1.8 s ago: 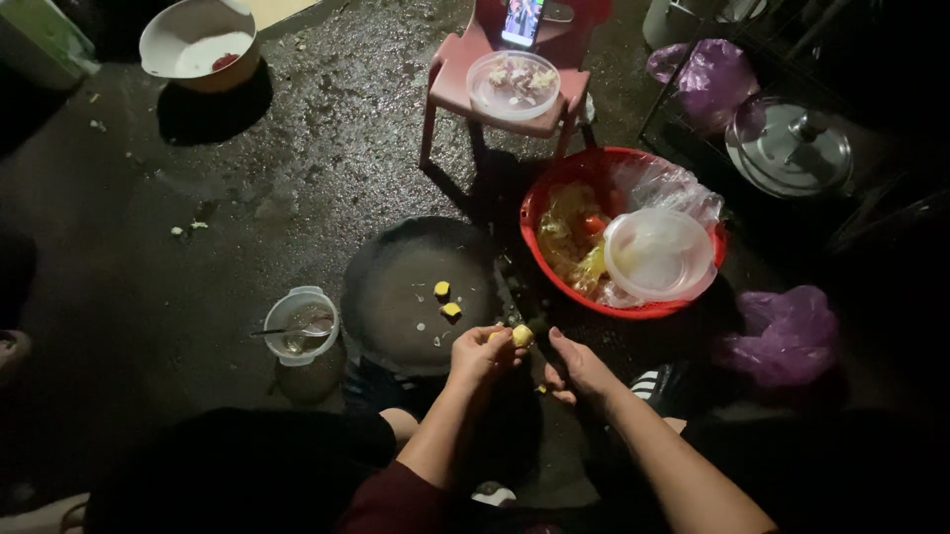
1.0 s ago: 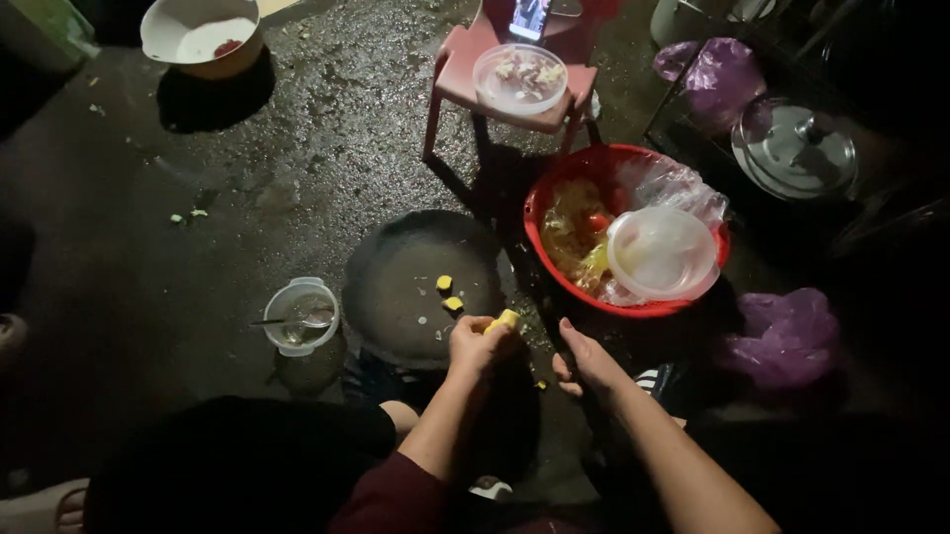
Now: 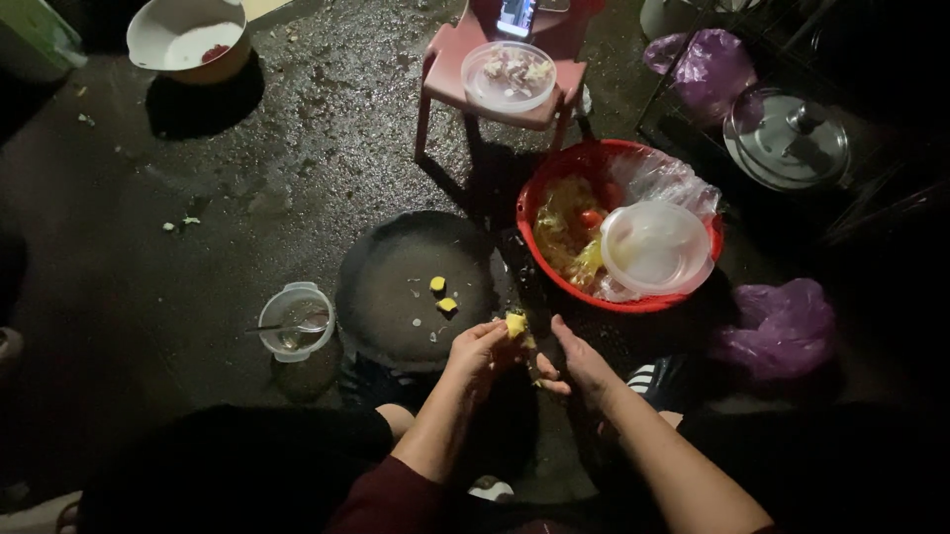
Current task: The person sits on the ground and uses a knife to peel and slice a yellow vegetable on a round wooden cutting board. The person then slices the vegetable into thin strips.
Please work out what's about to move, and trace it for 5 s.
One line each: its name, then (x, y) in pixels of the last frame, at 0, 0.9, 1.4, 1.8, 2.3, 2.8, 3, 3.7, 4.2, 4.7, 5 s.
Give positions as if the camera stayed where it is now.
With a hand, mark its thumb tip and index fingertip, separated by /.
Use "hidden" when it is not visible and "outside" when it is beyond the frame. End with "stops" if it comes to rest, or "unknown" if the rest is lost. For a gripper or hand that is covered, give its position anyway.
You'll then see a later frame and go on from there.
large dark knife: (534, 304) (530, 303) (506, 301) (498, 302) (517, 305) (517, 305) (534, 304) (513, 306) (503, 309) (517, 307) (509, 307)
large peeled yellow ginger piece: (514, 325) (506, 328) (499, 335) (498, 341) (504, 336) (504, 339) (501, 333) (502, 339) stops
left hand: (511, 328)/(508, 324) (495, 315)/(512, 329) (488, 322)/(502, 340) (493, 321)/(502, 345) (497, 323)/(509, 339) (492, 325)/(507, 343) (485, 318)/(508, 335) (494, 326)/(509, 341) (485, 326)/(505, 339) (493, 324)/(505, 337) (496, 325)/(505, 336)
right hand: (556, 316)/(545, 371) (555, 320)/(534, 354) (521, 335)/(517, 321) (529, 330)/(515, 320) (543, 336)/(527, 347) (543, 331)/(530, 348) (554, 325)/(541, 341) (534, 329)/(520, 341) (521, 341)/(515, 327) (541, 337)/(531, 343) (534, 336)/(521, 343)

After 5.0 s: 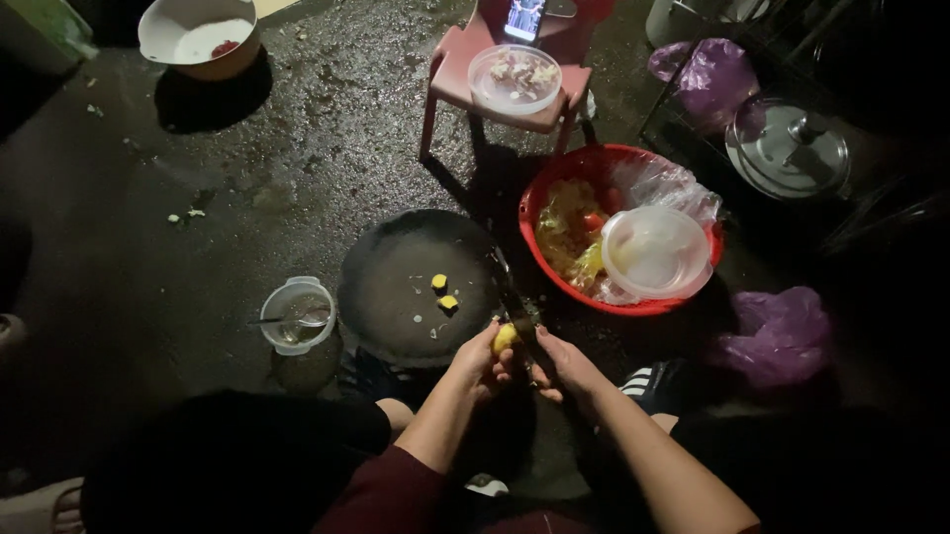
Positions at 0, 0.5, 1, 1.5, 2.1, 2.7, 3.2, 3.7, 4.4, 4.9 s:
large dark knife: (514, 304) (505, 329) (481, 338) (483, 371) (512, 314) (506, 313) (495, 309) (492, 310) (509, 306) (517, 307)
large peeled yellow ginger piece: (505, 338) (498, 339) (469, 347) (435, 357) (428, 341) (387, 314) (399, 330) (394, 321) hidden hidden
left hand: (500, 321)/(509, 333) (504, 312)/(497, 331) (477, 341)/(465, 353) (467, 356)/(457, 385) (448, 337)/(434, 330) (390, 314)/(374, 306) (401, 343)/(376, 318) (394, 322)/(378, 314) (443, 315)/(421, 277) (447, 289)/(451, 288)
right hand: (538, 332)/(525, 340) (528, 361)/(535, 320) (560, 358)/(569, 384) (537, 372)/(544, 358) (535, 360)/(528, 317) (524, 353)/(529, 362) (511, 357)/(517, 356) (510, 358)/(513, 356) (517, 353)/(525, 358) (522, 353)/(524, 344)

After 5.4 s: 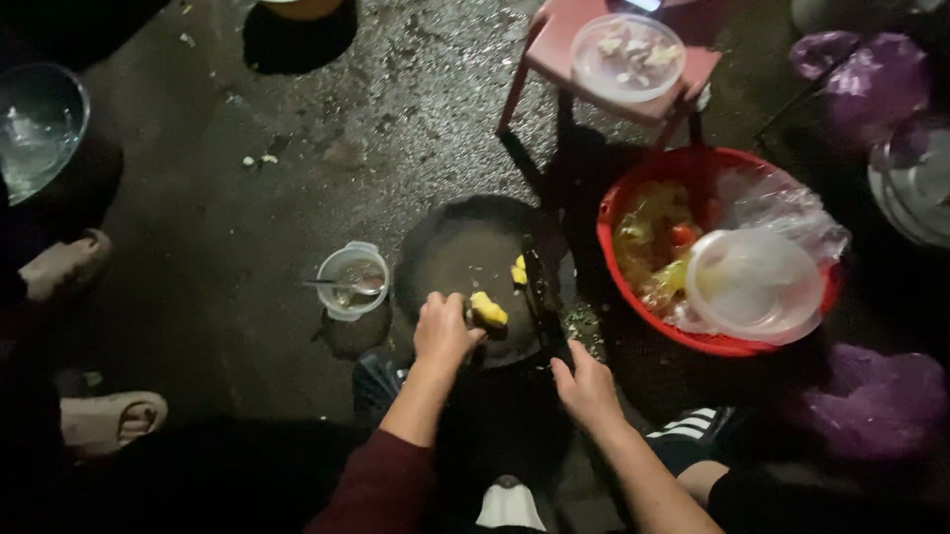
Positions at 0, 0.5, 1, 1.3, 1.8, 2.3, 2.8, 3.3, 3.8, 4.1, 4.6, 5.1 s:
large dark knife: (543, 304) (517, 322) (495, 335) (521, 324) (497, 323) (498, 321) (495, 323) (488, 323) (491, 322) (486, 325) stops
large peeled yellow ginger piece: (488, 309) (463, 308) (417, 292) (418, 294) (440, 298) (455, 302) (465, 309) (472, 306) (467, 311) (472, 317) hidden hidden
left hand: (482, 338)/(461, 305) (473, 325)/(454, 296) (432, 301)/(411, 273) (424, 304)/(415, 277) (447, 308)/(432, 290) (441, 297)/(441, 298) (466, 312)/(461, 295) (466, 297)/(461, 286) (462, 310)/(453, 293) (465, 318)/(467, 293) (471, 322)/(469, 322) (471, 323)/(467, 316)
right hand: (554, 362)/(565, 343) (542, 368)/(541, 342) (532, 386)/(528, 370) (547, 379)/(556, 357) (528, 372)/(531, 361) (524, 375)/(529, 360) (518, 380)/(522, 361) (511, 382)/(515, 360) (510, 377)/(513, 342) (509, 379)/(511, 340) (505, 393)/(508, 351) (505, 397)/(508, 359)

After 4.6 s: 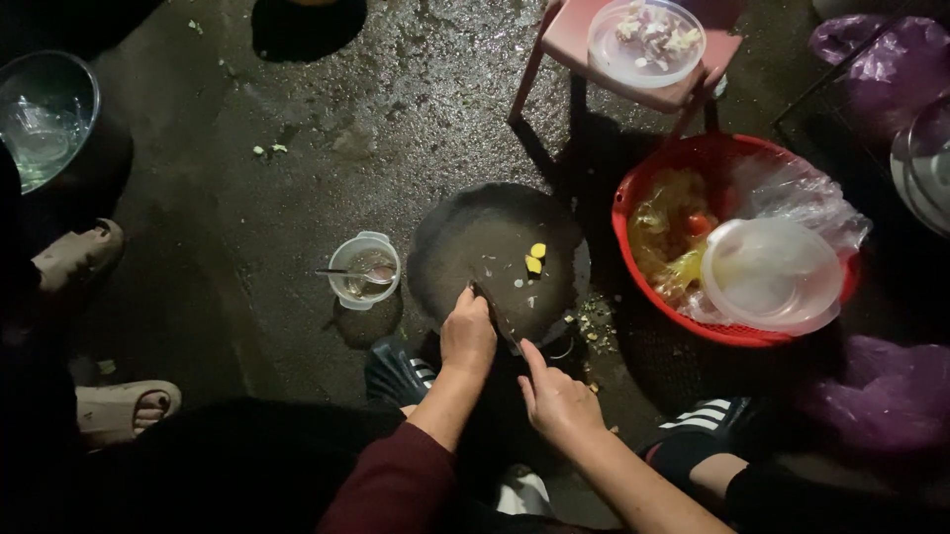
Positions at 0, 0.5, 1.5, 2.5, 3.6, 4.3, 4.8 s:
right hand: (522, 384)/(525, 342) (523, 388)/(525, 351) (529, 376)/(529, 345) (524, 362)/(525, 343) (531, 378)/(541, 367) (530, 373)/(540, 364) (518, 359)/(526, 352)

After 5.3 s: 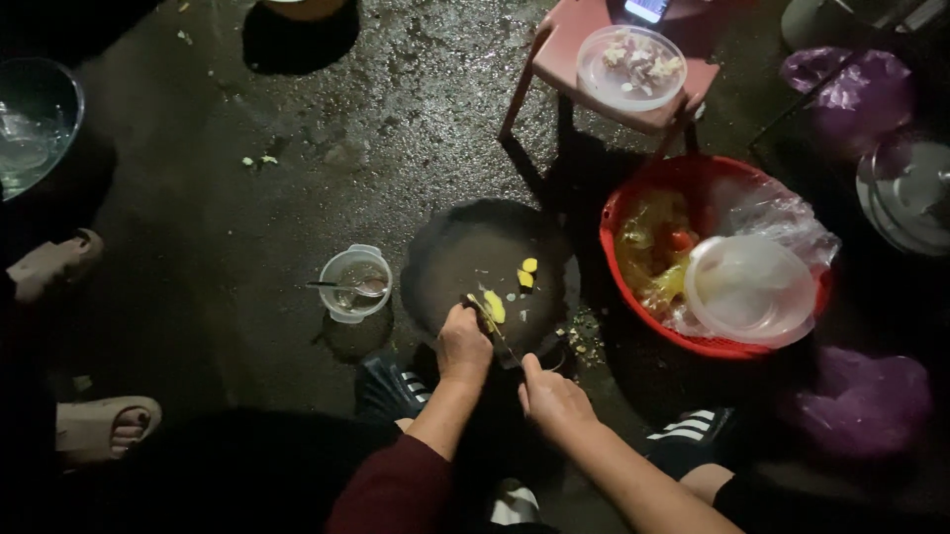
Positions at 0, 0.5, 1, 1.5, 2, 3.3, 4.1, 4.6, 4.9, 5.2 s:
large dark knife: (491, 326) (478, 311) (492, 326) (477, 309) (487, 324) (486, 320) (480, 311) stops
left hand: (472, 324)/(476, 326) (475, 322)/(465, 296) (471, 330)/(474, 332) (478, 322)/(476, 307) (468, 325)/(476, 327) (470, 331)/(473, 333) (475, 327)/(472, 314) stops
right hand: (523, 386)/(531, 377) (509, 366)/(516, 359) (524, 388)/(534, 380) (509, 366)/(515, 358) (519, 382)/(525, 375) (518, 382)/(528, 373) (515, 370)/(517, 361) (513, 375)/(520, 365) (505, 363)/(510, 356) (509, 366)/(513, 358)

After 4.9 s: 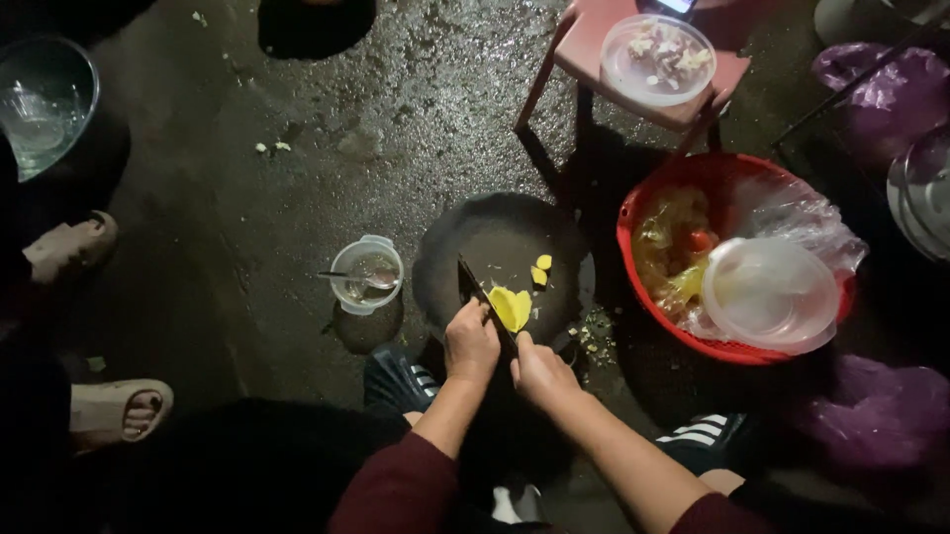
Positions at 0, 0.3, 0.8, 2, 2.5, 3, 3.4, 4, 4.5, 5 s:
left hand: (489, 319)/(489, 306) (489, 319)/(485, 305) (480, 327)/(483, 330) (480, 327)/(480, 332) (480, 323)/(481, 330) (489, 315)/(488, 307) (482, 320)/(485, 315) (479, 324)/(482, 326) (477, 322)/(478, 330) (481, 318)/(485, 310)
right hand: (517, 362)/(522, 355) (521, 366)/(525, 358) (528, 381)/(539, 373) (527, 381)/(537, 374) (522, 375)/(532, 371) (513, 366)/(520, 361) (517, 373)/(519, 350) (525, 388)/(530, 368) (520, 384)/(527, 367) (501, 338)/(516, 359)

